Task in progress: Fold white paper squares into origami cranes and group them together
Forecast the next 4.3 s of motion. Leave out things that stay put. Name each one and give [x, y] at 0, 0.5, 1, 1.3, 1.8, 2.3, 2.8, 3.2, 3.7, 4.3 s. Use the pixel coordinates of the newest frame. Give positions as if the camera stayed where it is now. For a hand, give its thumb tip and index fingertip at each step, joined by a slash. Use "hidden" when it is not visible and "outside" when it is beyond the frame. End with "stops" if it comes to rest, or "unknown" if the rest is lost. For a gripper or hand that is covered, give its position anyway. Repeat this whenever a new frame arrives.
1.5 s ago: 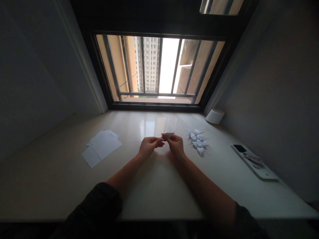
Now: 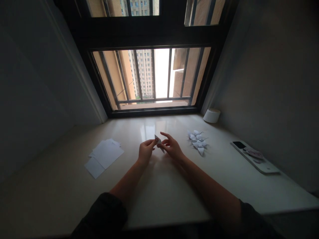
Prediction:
left hand: [158, 139]/[159, 141] [156, 139]/[157, 139] [161, 142]/[160, 138] [161, 142]/[159, 138] [160, 142]/[158, 139] [159, 141]/[158, 139] [159, 141]/[158, 137] [159, 141]/[157, 135] [161, 141]/[159, 134] [161, 142]/[158, 137]
right hand: [158, 145]/[160, 133] [160, 142]/[159, 138] [162, 140]/[161, 137] [162, 140]/[160, 137] [161, 142]/[158, 138] [161, 142]/[158, 138] [161, 143]/[157, 138] [161, 143]/[157, 139] [160, 143]/[159, 138] [162, 142]/[160, 140]

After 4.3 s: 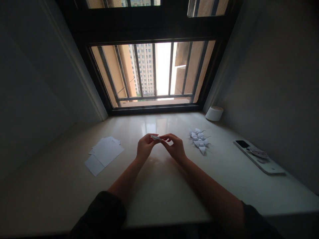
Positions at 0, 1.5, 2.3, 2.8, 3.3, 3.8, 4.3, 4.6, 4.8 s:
partly folded white paper crane: [156, 138] [159, 137] [158, 140] [157, 139] [157, 139] [161, 146] [162, 147] stops
left hand: [161, 140]/[158, 136] [160, 139]/[159, 136] [159, 139]/[160, 141] [158, 138]/[158, 141] [158, 138]/[158, 142] [163, 143]/[162, 146] [164, 146]/[163, 149] stops

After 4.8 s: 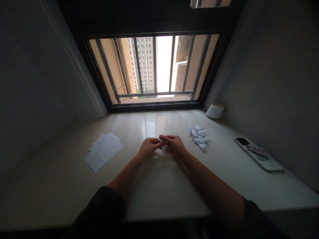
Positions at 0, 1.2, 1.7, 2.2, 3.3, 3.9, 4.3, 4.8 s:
partly folded white paper crane: [163, 146] [156, 136] [156, 136] [156, 136] [160, 138] stops
left hand: [166, 142]/[165, 146] [155, 132]/[155, 134] [155, 132]/[156, 135] [156, 132]/[156, 136] [158, 134]/[159, 138] stops
right hand: [161, 137]/[161, 139] [159, 141]/[160, 130] [158, 142]/[156, 136] [159, 143]/[157, 136] [159, 141]/[159, 139] [159, 142]/[159, 140] stops

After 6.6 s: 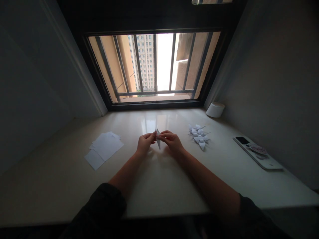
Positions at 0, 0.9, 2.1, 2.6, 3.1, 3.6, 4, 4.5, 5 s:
left hand: [157, 132]/[158, 136] [159, 134]/[155, 129] [155, 131]/[155, 131] [152, 129]/[152, 129] [158, 132]/[157, 128] [157, 132]/[156, 128] [157, 132]/[155, 127] [157, 131]/[159, 131] [156, 131]/[157, 131]

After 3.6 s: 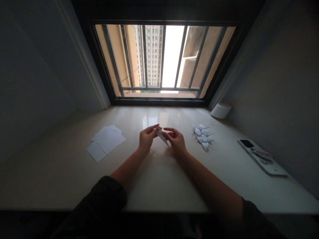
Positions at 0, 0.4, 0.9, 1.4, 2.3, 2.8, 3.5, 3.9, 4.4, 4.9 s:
left hand: [160, 128]/[159, 125] [159, 128]/[158, 124] [160, 128]/[162, 128] [158, 127]/[160, 128] [160, 129]/[162, 130] [162, 129]/[163, 130] [160, 129]/[161, 129] stops
right hand: [163, 133]/[164, 130] [161, 135]/[160, 136] [162, 136]/[160, 129] [162, 138]/[161, 132] [163, 134]/[161, 134] [165, 132]/[165, 130] stops

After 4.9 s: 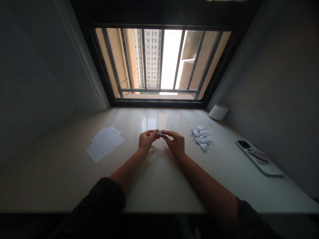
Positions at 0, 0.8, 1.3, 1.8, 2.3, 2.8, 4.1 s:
left hand: [159, 130]/[159, 132] [166, 136]/[162, 126] [160, 132]/[160, 130] [161, 132]/[161, 131] [160, 133]/[161, 132] [161, 132]/[160, 132] [160, 132]/[157, 127]

